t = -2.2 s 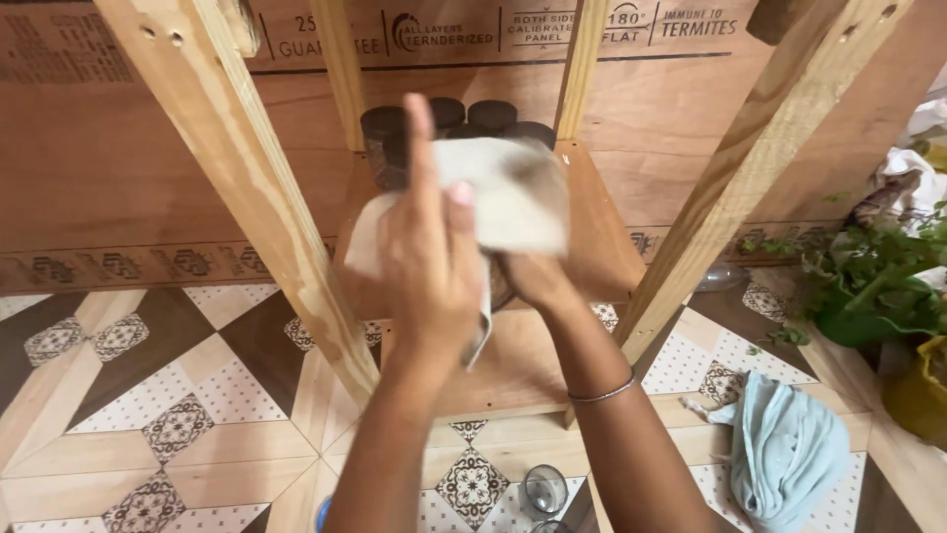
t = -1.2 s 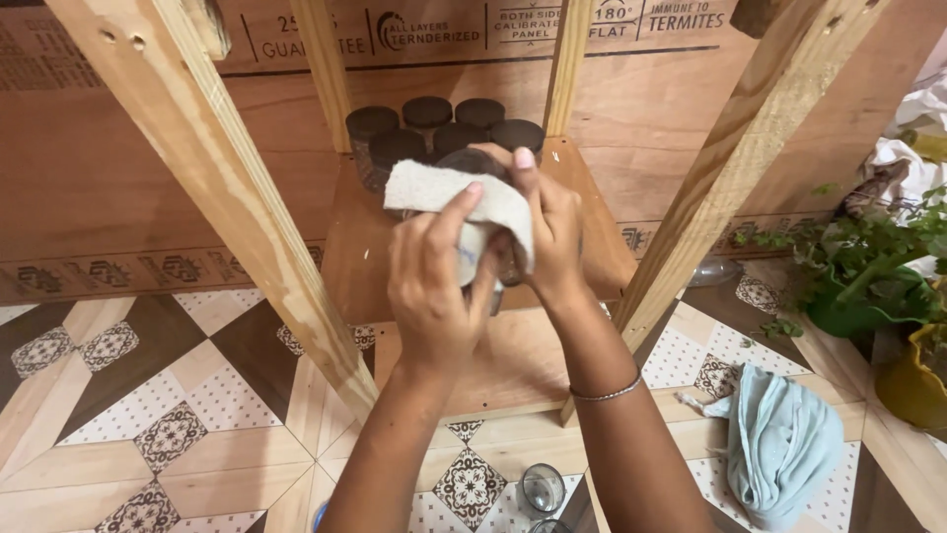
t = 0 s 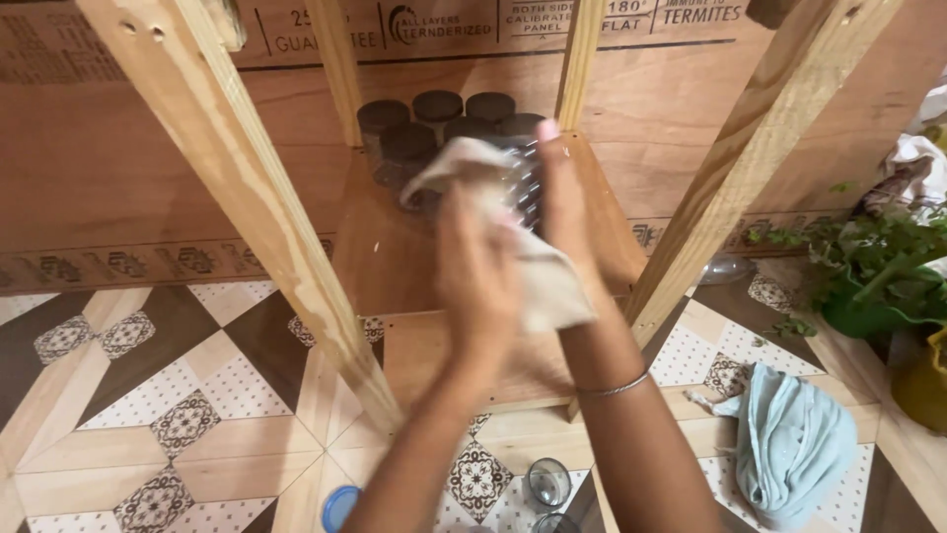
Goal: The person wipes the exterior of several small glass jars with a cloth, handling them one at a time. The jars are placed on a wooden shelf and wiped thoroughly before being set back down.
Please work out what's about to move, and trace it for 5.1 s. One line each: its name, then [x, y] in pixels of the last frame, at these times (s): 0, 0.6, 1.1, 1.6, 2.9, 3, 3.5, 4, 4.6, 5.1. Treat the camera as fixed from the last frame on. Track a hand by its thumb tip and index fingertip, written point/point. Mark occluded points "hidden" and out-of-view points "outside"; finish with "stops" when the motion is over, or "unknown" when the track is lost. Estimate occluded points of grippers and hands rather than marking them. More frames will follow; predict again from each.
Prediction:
textured smoky glass jar: [500, 192] [490, 196] [463, 257] [486, 231] [501, 251] [496, 254] [475, 267] hidden hidden [530, 185]
beige wiping cloth: [506, 230] [494, 215] [423, 218] [462, 223] [508, 200] [534, 213] [448, 246] [511, 202] [519, 208] [528, 238]
left hand: [506, 213]/[458, 167] [501, 207]/[445, 158] [414, 192]/[421, 169] [441, 200]/[462, 246] [465, 218]/[449, 185] [523, 236]/[493, 187] [411, 201]/[416, 176] [504, 218]/[486, 172] [549, 246]/[512, 195] [501, 268]/[503, 249]
right hand: [543, 126]/[489, 166] [509, 174]/[479, 173] [480, 186]/[478, 198] [507, 180]/[506, 192] [515, 182]/[499, 178] [512, 190]/[493, 187] [503, 199]/[485, 205] [517, 208]/[494, 187] [548, 179]/[491, 167] [565, 149]/[502, 152]

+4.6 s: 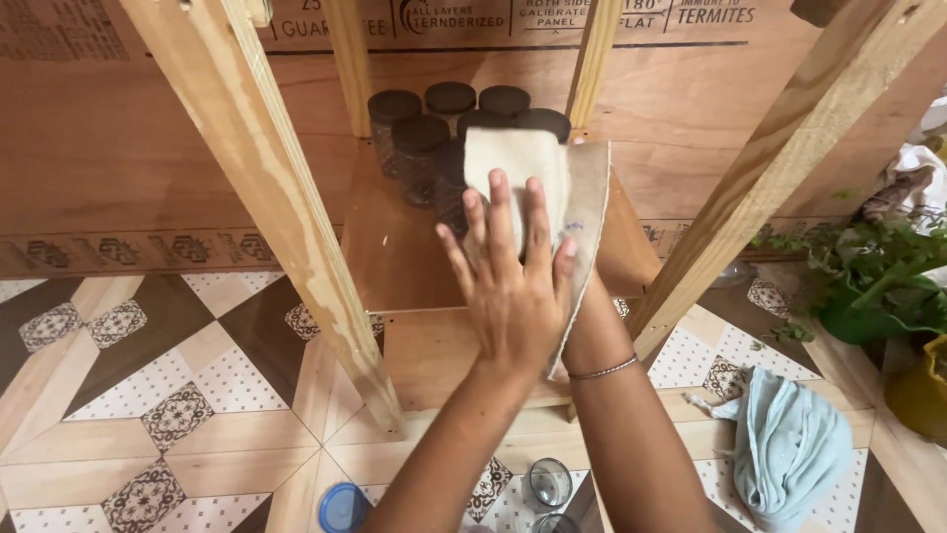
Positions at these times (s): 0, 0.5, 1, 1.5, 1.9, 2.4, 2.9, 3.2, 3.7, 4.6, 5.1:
textured smoky glass jar: hidden [550, 183] [477, 230] [460, 252] [492, 221] [458, 227] [473, 220] [507, 195] [505, 197] [569, 155] [549, 177]
beige wiping cloth: [540, 207] [546, 238] [476, 230] [467, 223] [493, 231] [462, 205] [474, 207] [499, 227] [511, 178] [554, 285] [506, 241]
left hand: [570, 247]/[534, 194] [517, 269]/[521, 249] [514, 217]/[521, 201] [500, 232]/[481, 207] [508, 246]/[513, 219] [481, 239]/[479, 221] [510, 231]/[494, 195] [515, 259]/[508, 213] [539, 266]/[538, 241] [562, 288]/[559, 263] [533, 269]/[533, 254]
right hand: [566, 178]/[508, 165] [587, 148]/[522, 149] [491, 190]/[503, 187] [443, 210]/[473, 184] [526, 192]/[498, 136] [480, 188]/[493, 165] [481, 196]/[452, 161] [533, 182]/[480, 131] [501, 180]/[537, 108] [657, 129]/[538, 120] [562, 146]/[570, 117]

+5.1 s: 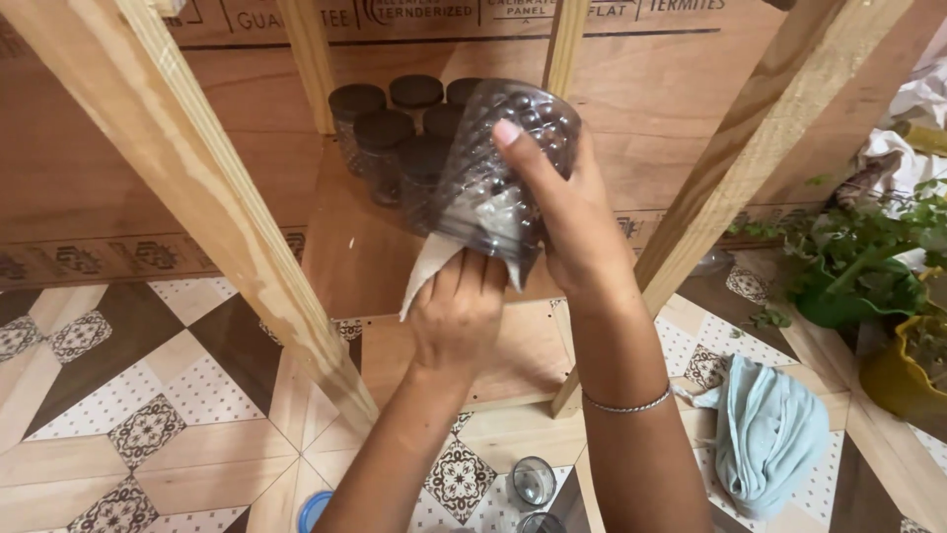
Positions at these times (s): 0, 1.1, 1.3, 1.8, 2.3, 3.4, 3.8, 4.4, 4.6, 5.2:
textured smoky glass jar: [503, 170] [460, 229] [374, 219] [433, 236] [402, 256] [409, 219] [390, 221] [470, 162] [408, 196] [412, 184]
beige wiping cloth: [466, 237] [464, 229] [376, 199] [431, 220] [403, 223] [408, 213] [391, 198] [466, 169] [409, 164] [409, 149]
left hand: [496, 265]/[494, 249] [450, 219]/[464, 188] [423, 225]/[402, 197] [471, 271]/[479, 239] [431, 244]/[427, 223] [443, 237]/[429, 205] [428, 225]/[403, 182] [466, 186]/[451, 140] [460, 186]/[445, 139] [464, 190]/[448, 161]
right hand: [512, 137]/[523, 106] [546, 212]/[408, 146] [456, 192]/[439, 169] [434, 184]/[451, 145] [379, 225]/[413, 195] [440, 204]/[378, 173] [468, 158]/[455, 119] [573, 189]/[434, 114] [424, 232]/[439, 103] [430, 211]/[408, 137]

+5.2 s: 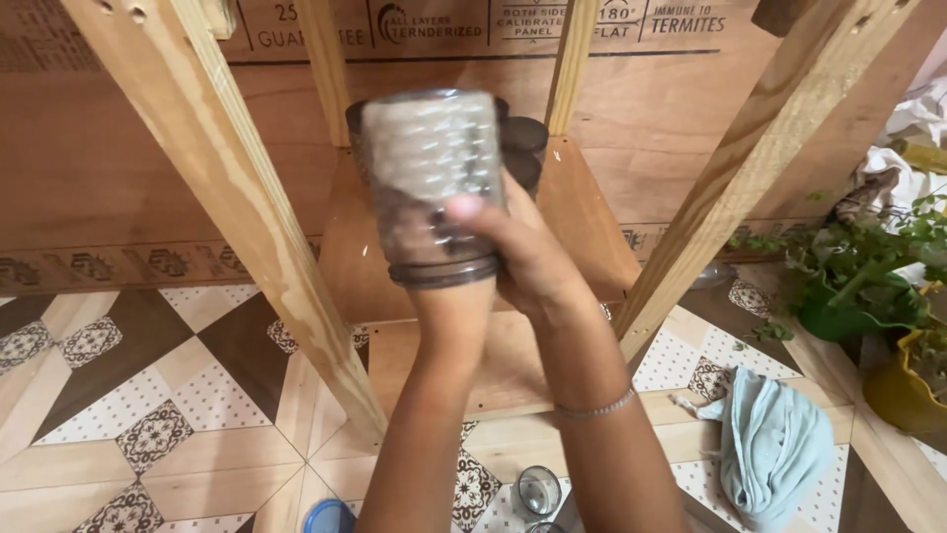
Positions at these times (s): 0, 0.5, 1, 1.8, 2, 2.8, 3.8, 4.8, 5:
textured smoky glass jar: [434, 188] [517, 146] [521, 132] [509, 186] [413, 198] [437, 190] [470, 227] [515, 205] [489, 204]
beige wiping cloth: [429, 155] [516, 201] [515, 211] [507, 212] [415, 173] [438, 183] [470, 193] [516, 217] [493, 212]
left hand: [481, 195]/[465, 168] [505, 223]/[507, 173] [543, 263]/[531, 220] [529, 238]/[536, 189] [425, 206]/[430, 151] [465, 199]/[450, 171] [519, 216]/[504, 176] [525, 235]/[537, 202] [517, 215]/[506, 182]
right hand: [453, 212]/[429, 144] [583, 159]/[477, 105] [556, 129]/[480, 123] [598, 195]/[451, 123] [428, 232]/[406, 159] [506, 215]/[443, 169] [426, 193]/[464, 155] [573, 147]/[478, 136] [499, 157]/[478, 151]

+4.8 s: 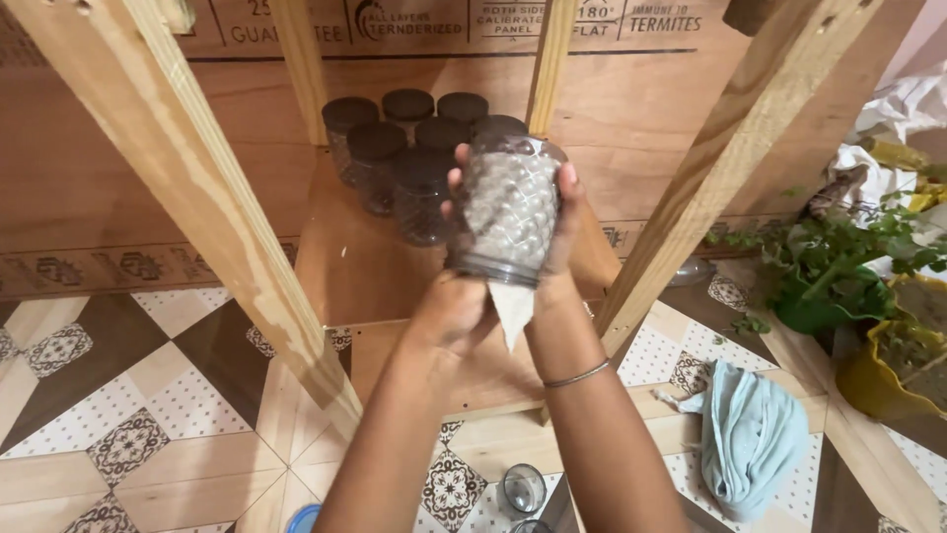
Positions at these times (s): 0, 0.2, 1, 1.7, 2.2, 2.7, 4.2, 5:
textured smoky glass jar: [506, 210] [480, 209] [405, 215] [461, 231] [496, 213] [506, 223] [484, 221] [464, 208]
beige wiping cloth: [507, 222] [484, 216] [408, 192] [461, 204] [497, 224] [512, 214] [480, 189] [475, 202]
left hand: [517, 240]/[529, 208] [508, 220]/[497, 187] [447, 221]/[438, 193] [492, 231]/[489, 206] [495, 243]/[494, 203] [527, 229]/[529, 180] [532, 220]/[511, 183] [480, 206]/[476, 170]
right hand: [564, 153]/[469, 141] [490, 163]/[469, 156] [483, 167]/[482, 148] [463, 199]/[454, 169] [546, 176]/[472, 132] [487, 178]/[499, 128] [506, 163]/[484, 126] [505, 162]/[431, 151]

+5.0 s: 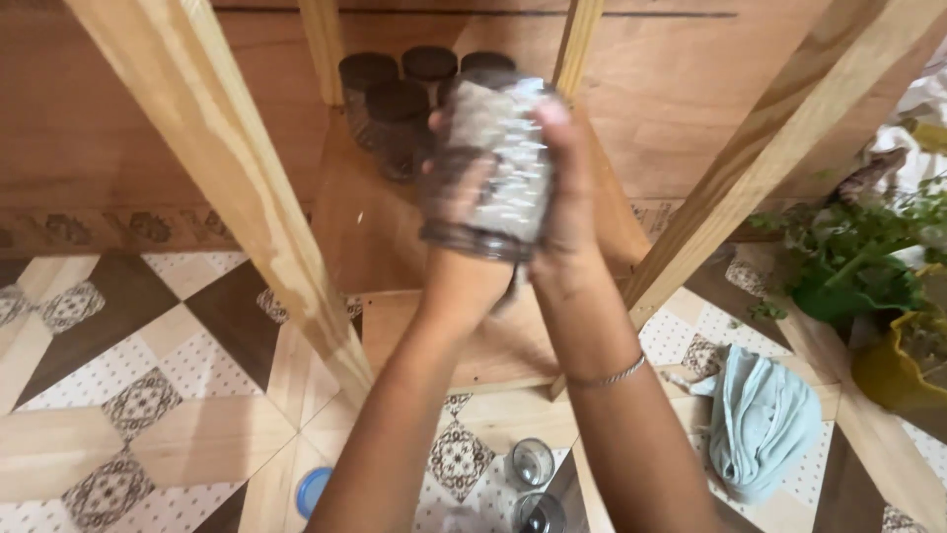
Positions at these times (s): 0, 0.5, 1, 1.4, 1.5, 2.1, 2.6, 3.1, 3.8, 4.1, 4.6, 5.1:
textured smoky glass jar: [491, 167] [471, 194] [517, 185] [505, 178] [526, 168] [483, 187] [440, 190] [523, 183] [498, 157] [532, 153] [578, 148] [498, 181]
beige wiping cloth: [500, 163] [479, 152] [513, 185] [515, 144] [514, 190] [477, 168] [452, 177] [523, 196] [496, 174] [532, 191] [572, 211] [485, 194]
left hand: [507, 167]/[502, 129] [518, 193]/[504, 158] [510, 180]/[504, 140] [540, 198]/[525, 151] [491, 193]/[532, 151] [527, 213]/[521, 176] [488, 201]/[480, 171] [502, 196]/[518, 157] [524, 259]/[530, 199] [546, 285]/[552, 224] [576, 321]/[589, 215] [531, 210]/[512, 169]
right hand: [541, 114]/[456, 105] [469, 143]/[492, 116] [609, 134]/[494, 88] [473, 118]/[519, 99] [558, 133]/[530, 64] [468, 156]/[500, 116] [538, 119]/[488, 131] [609, 147]/[509, 97] [555, 98]/[495, 92] [614, 89]/[518, 81] [680, 92]/[570, 60] [481, 129]/[528, 98]

